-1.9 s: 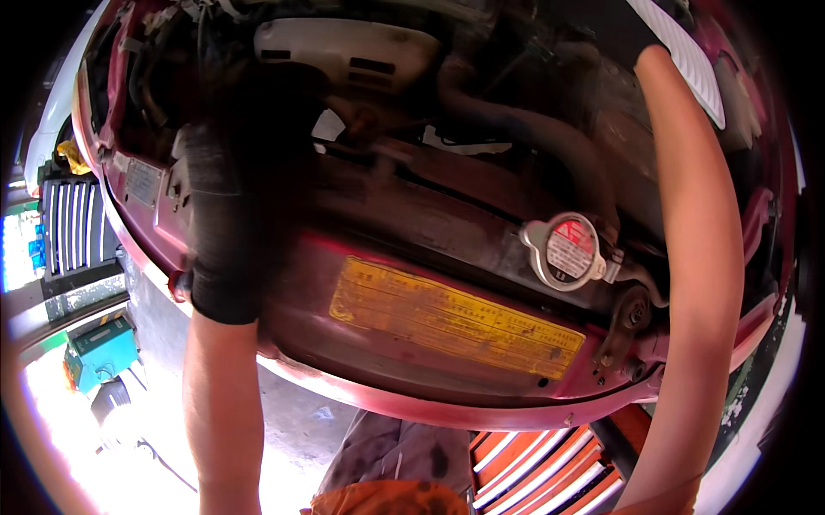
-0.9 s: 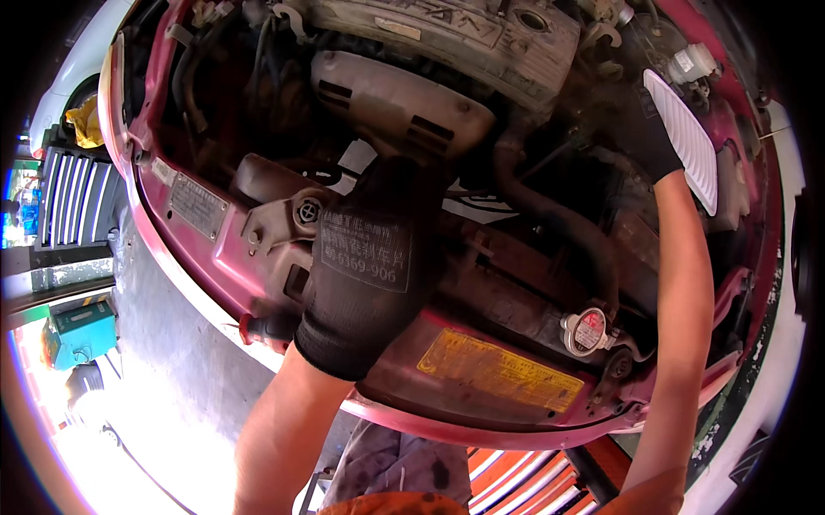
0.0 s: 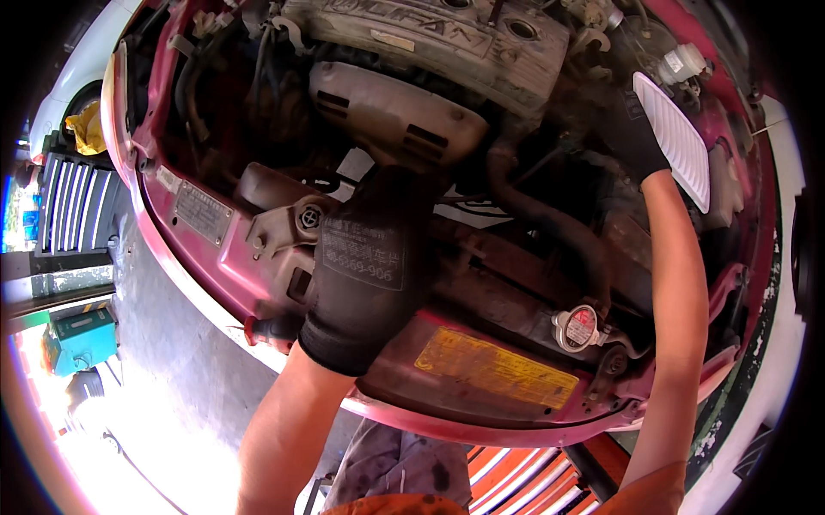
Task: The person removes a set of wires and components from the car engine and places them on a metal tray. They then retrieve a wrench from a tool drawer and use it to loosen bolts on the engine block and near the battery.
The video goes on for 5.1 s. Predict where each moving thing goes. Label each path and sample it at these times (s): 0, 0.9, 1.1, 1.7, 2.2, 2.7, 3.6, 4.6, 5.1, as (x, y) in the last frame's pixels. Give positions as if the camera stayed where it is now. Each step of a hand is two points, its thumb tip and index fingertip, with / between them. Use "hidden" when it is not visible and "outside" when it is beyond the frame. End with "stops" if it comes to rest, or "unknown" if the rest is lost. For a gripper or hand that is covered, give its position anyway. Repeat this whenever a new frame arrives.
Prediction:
left hand: (404, 223)/(437, 189) (409, 232)/(433, 178) (426, 237)/(429, 175) (425, 256)/(420, 216) (421, 248)/(414, 210) (457, 262)/(470, 202) (445, 8)/outside (434, 7)/outside (436, 6)/outside
right hand: (587, 107)/(581, 95) (585, 113)/(585, 103) (571, 108)/(571, 81) (561, 130)/(557, 110) (564, 100)/(560, 89) (572, 105)/(580, 96) (597, 118)/(599, 114) (585, 109)/(582, 100) (580, 99)/(570, 76)

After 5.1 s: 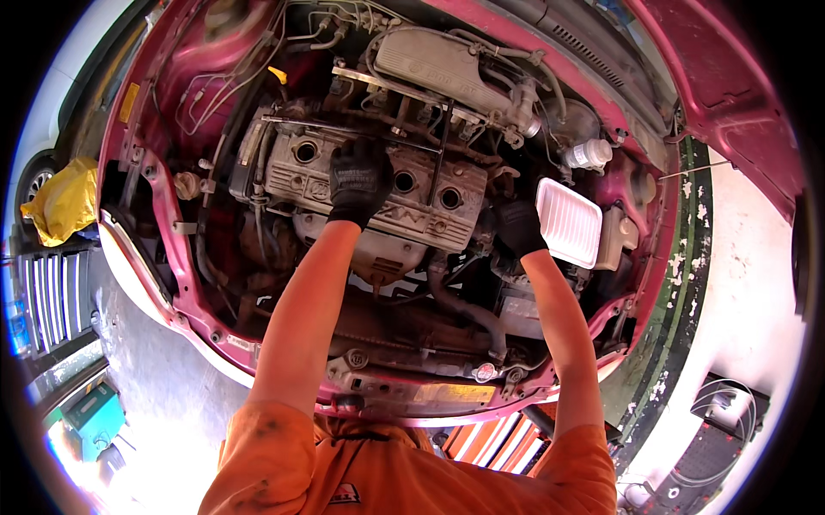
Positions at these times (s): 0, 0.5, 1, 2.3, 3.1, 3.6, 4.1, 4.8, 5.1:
left hand: (384, 159)/(378, 144) (380, 160)/(380, 142) (376, 157)/(375, 143) (372, 160)/(369, 142) (389, 163)/(381, 142) (416, 170)/(398, 143) (284, 242)/(282, 219) (278, 278)/(275, 271) (273, 258)/(275, 241)
right hand: (493, 206)/(487, 187) (488, 206)/(486, 193) (483, 206)/(483, 183) (482, 213)/(482, 198) (502, 193)/(498, 181) (521, 204)/(523, 180) (506, 330)/(508, 318) (430, 386)/(430, 379) (473, 430)/(473, 426)

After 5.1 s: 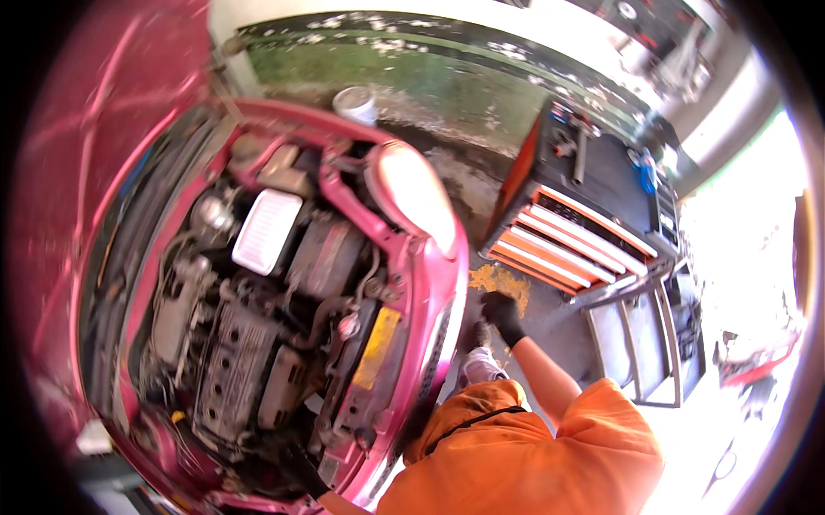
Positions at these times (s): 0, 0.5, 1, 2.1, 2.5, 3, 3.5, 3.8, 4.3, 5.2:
orange tool drawer with socket set: (594, 224) (599, 251) (606, 256) (592, 263) stops
ratchet wrench with red and black handle: hidden hidden hidden (657, 285) (657, 285) (646, 294) (642, 278) (552, 272) (419, 365) (346, 302)
small chrome socket: hidden hidden hidden hidden hidden (587, 294) (563, 286) (516, 298) (418, 361) (353, 322)
left hand: (296, 440)/(286, 435) (410, 351)/(409, 354) (484, 339)/(479, 340) (455, 346)/(452, 344) (565, 288)/(569, 293) (585, 292)/(587, 294) (564, 293)/(562, 280) (518, 303)/(516, 296) (414, 368)/(413, 357) (346, 323)/(344, 308)
right hand: (496, 306)/(494, 305) (614, 284)/(604, 280) (624, 303)/(610, 292) (626, 293)/(630, 283) (579, 293)/(578, 289) (634, 305)/(635, 308) (627, 288)/(625, 287) (546, 281)/(537, 286) (425, 345)/(426, 361) (392, 294)/(382, 288)

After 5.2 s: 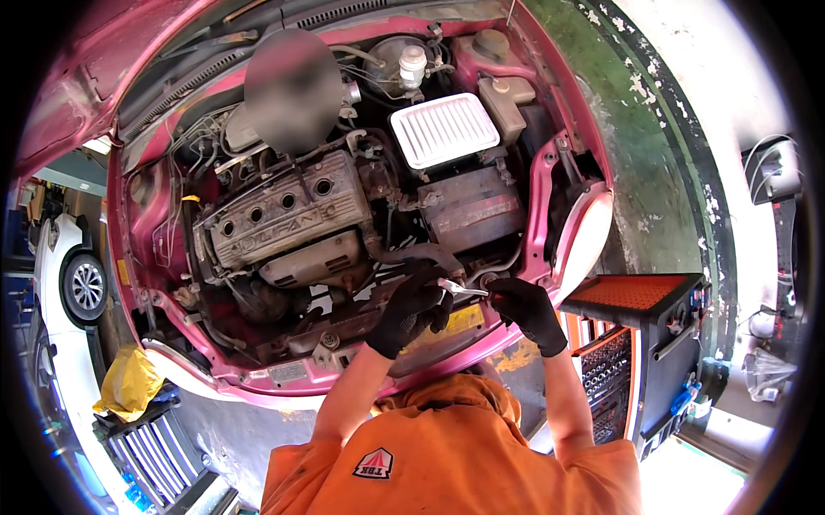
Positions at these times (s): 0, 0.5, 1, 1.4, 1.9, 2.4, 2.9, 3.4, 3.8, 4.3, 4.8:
ratchet wrench with red and black handle: (469, 291) (466, 249) (479, 226) (461, 155) (485, 176) (454, 194) (441, 211) (450, 208) (456, 191) (455, 175) (452, 172)
small chrome socket: (442, 295) (439, 268) (442, 216) (444, 177) (463, 186) (433, 198) (416, 221) hidden hidden hidden hidden
left hand: (440, 295)/(447, 277) (441, 259)/(442, 254) (451, 250)/(453, 238) (424, 221)/(415, 195) (423, 222)/(418, 205) (414, 221)/(413, 207) (414, 222)/(414, 208) (411, 206)/(414, 208) (414, 206)/(410, 202) (425, 207)/(422, 198) (421, 209)/(416, 195)
right hand: (495, 304)/(490, 289) (486, 275)/(480, 262) (505, 235)/(502, 225) (488, 151)/(480, 151) (511, 175)/(504, 170) (479, 224)/(474, 212) (465, 241)/(457, 231) (456, 232)/(455, 222) (463, 196)/(468, 186) (448, 172)/(449, 157) (441, 166)/(445, 152)

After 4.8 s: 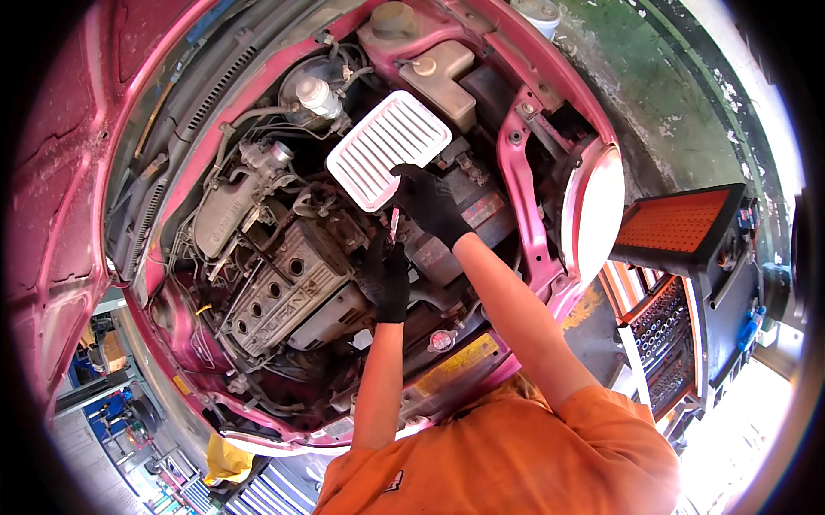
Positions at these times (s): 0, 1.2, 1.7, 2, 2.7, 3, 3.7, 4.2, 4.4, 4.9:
ratchet wrench with red and black handle: (394, 221) (370, 234) hidden hidden hidden hidden (400, 187) (451, 252) hidden hidden
left hand: (397, 247)/(386, 234) (416, 240)/(399, 229) (391, 258)/(385, 241) (397, 241)/(397, 227) (410, 237)/(407, 226) (421, 236)/(411, 221) (410, 237)/(410, 220) (409, 244)/(407, 224) (410, 244)/(407, 224) (402, 246)/(400, 227)
right hand: (399, 192)/(396, 173) (341, 224)/(350, 227) (378, 226)/(373, 214) (388, 222)/(387, 217) (400, 221)/(398, 211) (395, 225)/(393, 220) (400, 203)/(413, 212) (456, 243)/(448, 235) (412, 235)/(407, 227) (410, 234)/(404, 230)

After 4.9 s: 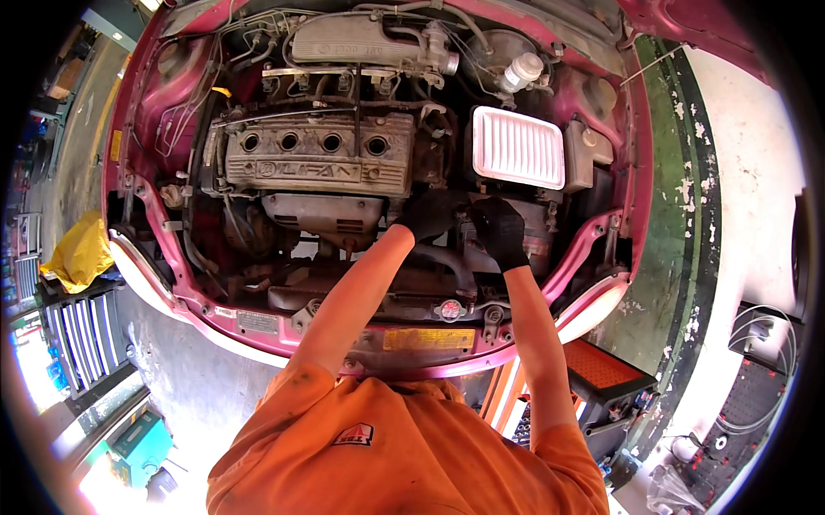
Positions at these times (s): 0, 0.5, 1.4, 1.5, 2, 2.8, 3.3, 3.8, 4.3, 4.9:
ratchet wrench with red and black handle: hidden hidden (495, 252) (497, 257) (512, 259) stops
battery cable with terminal clamp: (469, 210) (464, 209) (472, 210) (471, 211) (467, 205) (445, 213) (446, 212) hidden hidden hidden
left hand: (461, 215)/(472, 201) (458, 219)/(468, 203) (458, 207)/(470, 200) (454, 205)/(466, 200) (453, 204)/(466, 201) (438, 225)/(439, 205) (441, 231)/(446, 203) (454, 217)/(460, 197) (450, 213)/(459, 197) (440, 218)/(446, 202)
right hand: (476, 214)/(476, 207) (474, 215)/(477, 204) (509, 252)/(516, 242) (516, 263)/(522, 257) (465, 215)/(471, 211) (472, 216)/(474, 210) (474, 215)/(477, 211) (466, 216)/(471, 211) (468, 215)/(473, 212) (498, 310)/(501, 303)

